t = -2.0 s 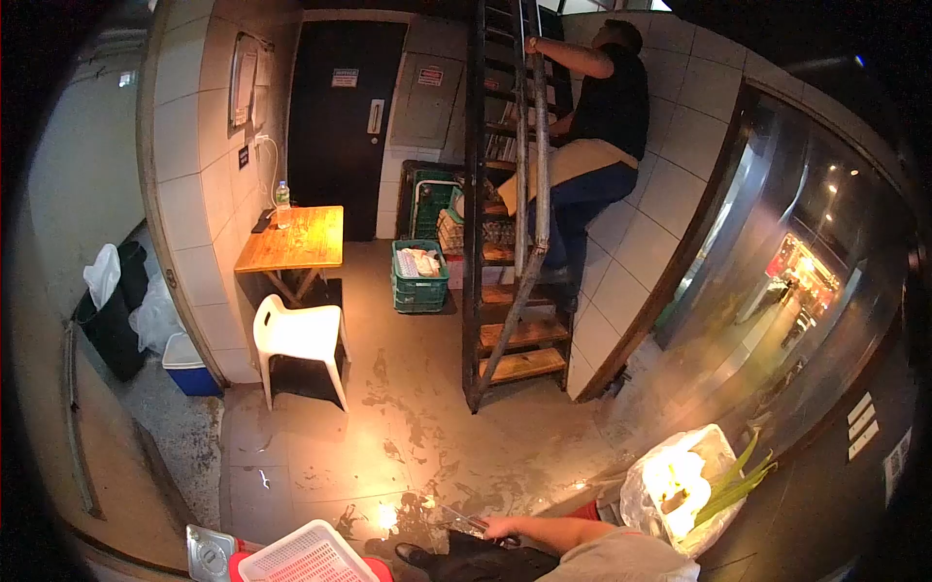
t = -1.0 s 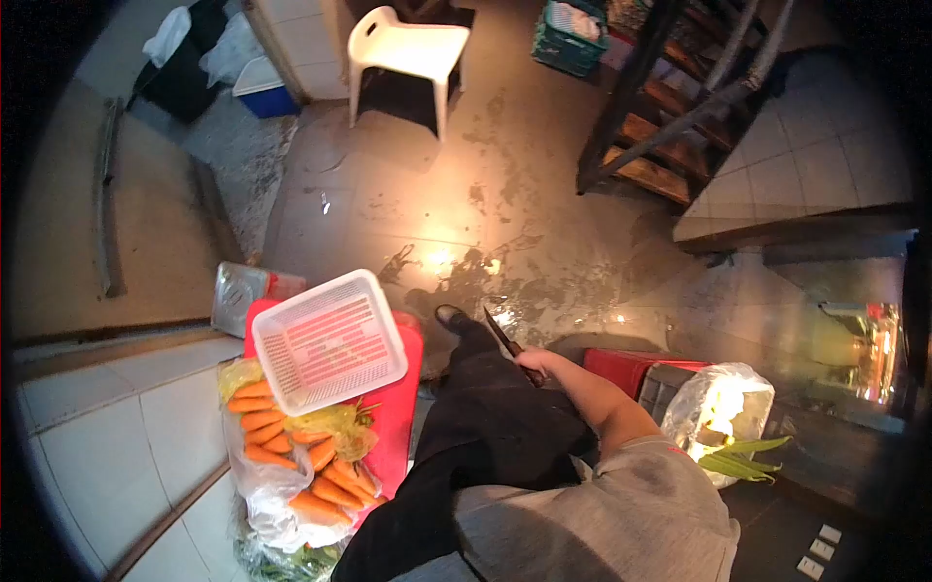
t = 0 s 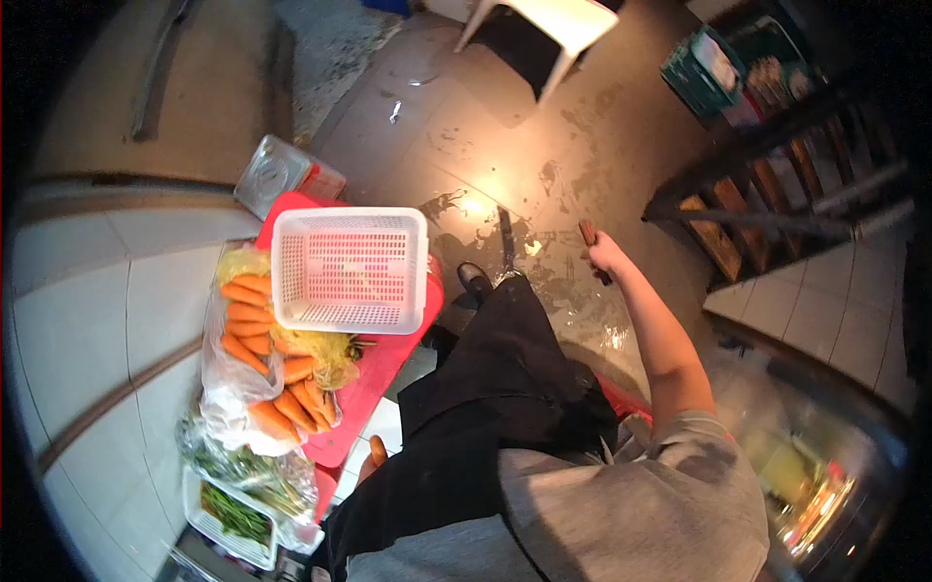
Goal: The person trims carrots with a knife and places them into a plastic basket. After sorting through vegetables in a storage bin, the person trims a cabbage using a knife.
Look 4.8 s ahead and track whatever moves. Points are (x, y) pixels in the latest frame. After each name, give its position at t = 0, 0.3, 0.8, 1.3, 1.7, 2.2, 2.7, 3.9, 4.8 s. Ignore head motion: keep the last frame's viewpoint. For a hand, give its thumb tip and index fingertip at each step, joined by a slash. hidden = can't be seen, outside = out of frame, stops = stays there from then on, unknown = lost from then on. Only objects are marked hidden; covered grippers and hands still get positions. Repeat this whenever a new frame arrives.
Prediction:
cleaver with wooden handle: (590, 240) (529, 272) (391, 391) (378, 283) (364, 243) (362, 330) (356, 460) (316, 461) (287, 355)
long carrot: (377, 450) (372, 449) (371, 419) (338, 347) (341, 329) (331, 355) stops
short carrot: hidden hidden (252, 455) (252, 455) (252, 455) (254, 450) (302, 486) (333, 461) (337, 393)
left hand: (385, 463)/(378, 450) (376, 446)/(363, 441) (363, 436)/(367, 426) (331, 355)/(328, 348) (320, 328)/(309, 327) (262, 449)/(267, 453) (300, 480)/(298, 474) (323, 463)/(332, 458) (323, 402)/(312, 386)
right hand: (581, 254)/(588, 244) (572, 279)/(560, 268) (443, 369)/(430, 361) (406, 248)/(385, 238) (416, 259)/(408, 251) (405, 322)/(380, 314) (393, 461)/(384, 447) (342, 456)/(338, 450) (332, 363)/(325, 352)

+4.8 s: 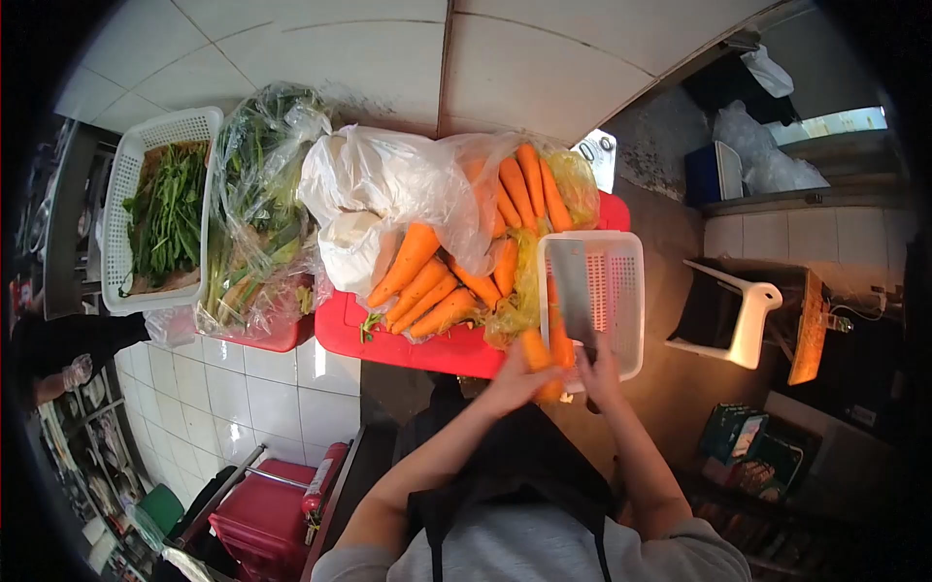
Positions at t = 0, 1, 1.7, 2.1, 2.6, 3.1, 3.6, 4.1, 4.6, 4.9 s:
cleaver with wooden handle: (575, 298) (532, 180) (544, 185) stops
small white plastic basket: (591, 308) (591, 308) (577, 320) (564, 329) stops
short carrot: (540, 364) (596, 329) stops
thick carrot: (406, 262) (454, 298) (597, 309) stops
carrot: (417, 290) (417, 290) (417, 290) (411, 281) (569, 359) stops
carrot: (443, 314) (443, 314) (443, 314) (443, 314) (443, 314) (460, 317) (539, 364) (563, 330) stops
pair of carrots: hidden hidden hidden hidden (427, 292) (427, 292) (427, 292) (429, 281) (460, 351) (583, 350)
left hand: (558, 367)/(546, 337) (456, 329)/(429, 314) (467, 313)/(449, 295) (431, 295)/(401, 277) (503, 334)/(488, 306) (458, 340)/(439, 313) (541, 393)/(511, 347) (432, 312)/(399, 281) (477, 387)/(450, 342) (567, 379)/(542, 343)
right hand: (577, 349)/(584, 337) (574, 210)/(563, 191) (618, 325)/(621, 307) (606, 335)/(609, 321) (605, 337)/(607, 326) (604, 352)/(607, 338) stops

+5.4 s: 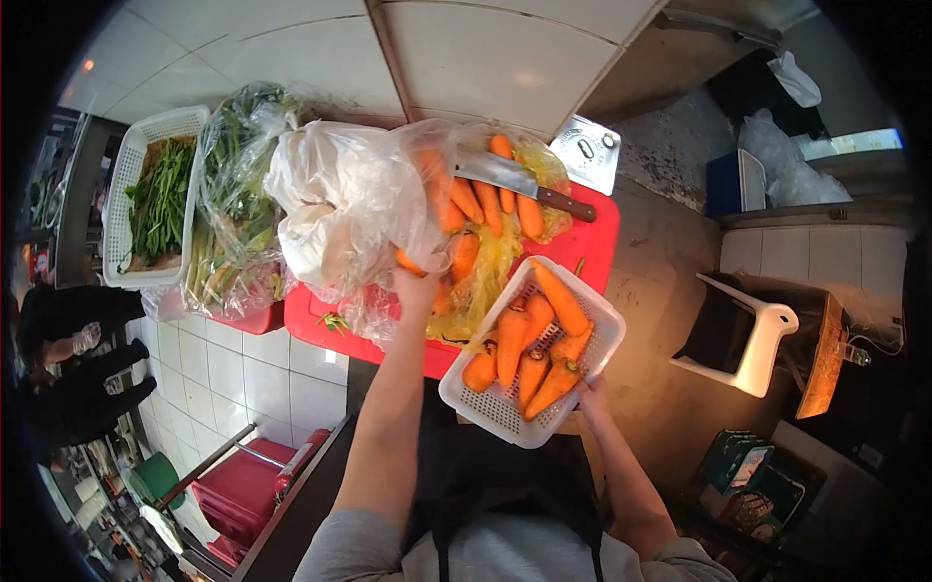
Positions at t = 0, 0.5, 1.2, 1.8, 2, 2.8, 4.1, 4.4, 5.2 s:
cleaver with wooden handle: (513, 179) (513, 179) (513, 179) (513, 179) (513, 179) (513, 179) (506, 180) (511, 181) (410, 247)
carrot: (414, 265) (413, 267) (506, 374) (532, 408) stops
long carrot: (561, 298) (561, 298) (560, 290) (552, 325) (520, 360) (520, 386) stops
yellow plastic bag: (478, 284) (478, 284) (478, 284) (467, 291) (419, 276) (468, 277) stops
clear plastic bag: (430, 186) (430, 186) (430, 186) (430, 186) (430, 186) (420, 198) (419, 174) (434, 174) (482, 163)
left hand: (435, 265)/(406, 264) (427, 272)/(396, 259) (517, 397)/(496, 358) (441, 322)/(437, 319) (364, 302)/(365, 293) (472, 352)/(461, 333) (427, 215)/(440, 179) (402, 243)/(415, 200) (407, 294)/(384, 262)
right hand: (577, 378)/(583, 364) (569, 329)/(585, 298) (507, 265)/(501, 252) (592, 263)/(593, 263) (537, 319)/(540, 308) (446, 273)/(438, 263) (562, 218)/(560, 190) (553, 231)/(560, 213) (451, 260)/(448, 245)

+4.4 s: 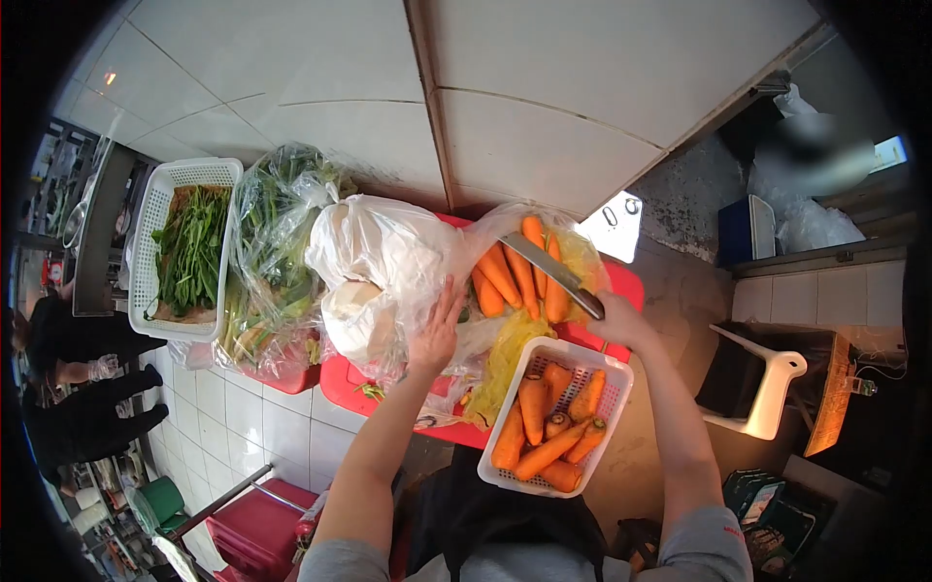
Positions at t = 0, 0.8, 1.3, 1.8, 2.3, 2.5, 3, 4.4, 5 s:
cleaver with wooden handle: (550, 271) (444, 335) stops
pair of carrots: (511, 274) (511, 274) (512, 269) (549, 397) (539, 436) stops
pair of carrots: (545, 269) (545, 269) (545, 269) (545, 269) (545, 269) (553, 254) (600, 305) (571, 375) (571, 375)
carrot: (486, 292) (486, 292) (486, 292) (486, 292) (486, 292) (486, 292) (486, 292) (486, 292) (504, 277)
clear plastic bag: (473, 255) (518, 243) (518, 243) (518, 243) (518, 243) (518, 243) (518, 243) (509, 226) (518, 245)
left hand: (447, 328)/(461, 289) (451, 375)/(430, 346) (450, 380)/(436, 348) (544, 407)/(523, 375) (541, 424)/(520, 395) (529, 394)/(517, 366) (519, 397)/(506, 367) (511, 339)/(509, 313) (517, 297)/(496, 291)
right hand: (589, 322)/(594, 303) (494, 348)/(491, 333) (512, 293)/(535, 271) (545, 442)/(572, 404) (563, 310)/(572, 284) (546, 278)/(571, 255) (603, 339)/(603, 297) (565, 221)/(563, 206) (514, 278)/(525, 249)

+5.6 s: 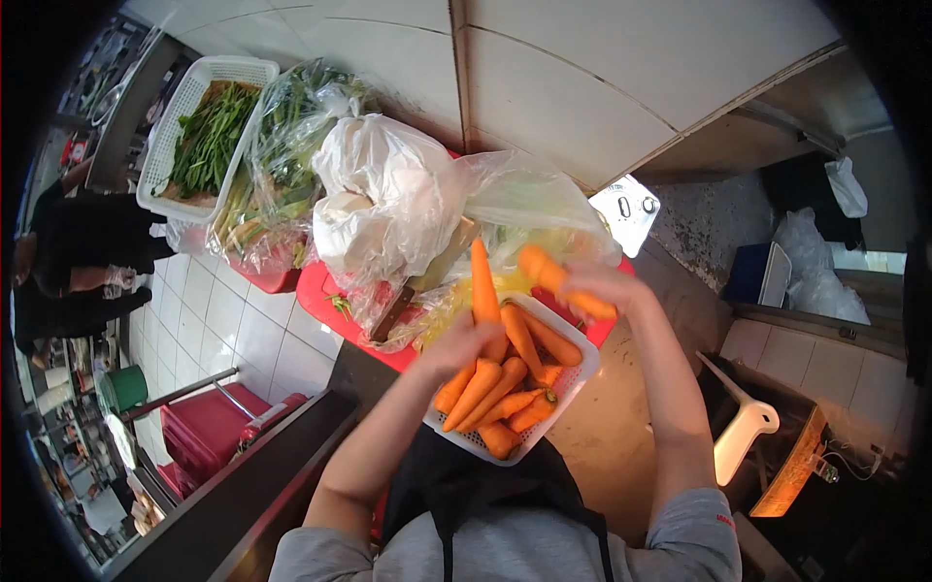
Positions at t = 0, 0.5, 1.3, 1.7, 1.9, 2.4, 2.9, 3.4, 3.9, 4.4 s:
small white plastic basket: (511, 381) (501, 378) (492, 398) (446, 494) (400, 566) outside outside outside outside outside
left hand: (504, 325)/(498, 317) (566, 395)/(548, 374) (455, 428)/(462, 425) (406, 519)/(414, 505) outside outside outside outside outside outside
right hand: (560, 287)/(553, 286) (542, 364)/(553, 327) (476, 371)/(480, 343) (420, 463)/(422, 443) (402, 526)/(398, 506) outside outside outside outside outside

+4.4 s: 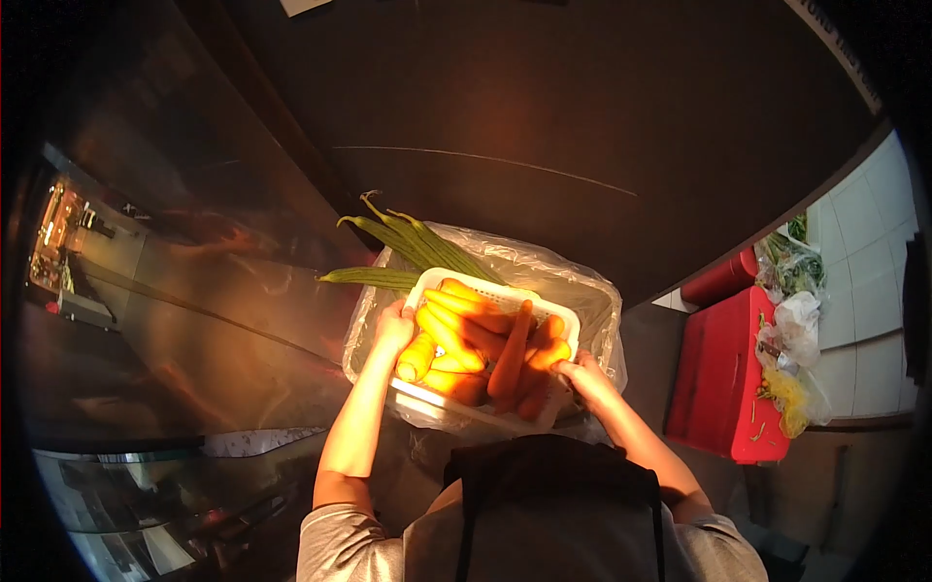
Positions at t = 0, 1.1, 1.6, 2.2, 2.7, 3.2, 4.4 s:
small white plastic basket: (484, 349) (603, 306) stops
small round cabbage: hidden (463, 317) (495, 377) (494, 385) stops
pale green cabbage: (411, 354) (411, 354) (411, 354) (417, 355) (429, 356) (435, 350) (442, 358)
left hand: (410, 306)/(411, 300) (469, 311)/(436, 291) (487, 371)/(468, 339) (438, 349)/(392, 342) (437, 351)/(397, 331) (443, 343)/(400, 332) (444, 336)/(426, 342)
right hand: (554, 361)/(557, 351) (668, 292)/(671, 291) (668, 291)/(670, 289) (667, 290)/(667, 289) (669, 291)/(670, 289) (667, 291)/(669, 288) (496, 390)/(493, 379)

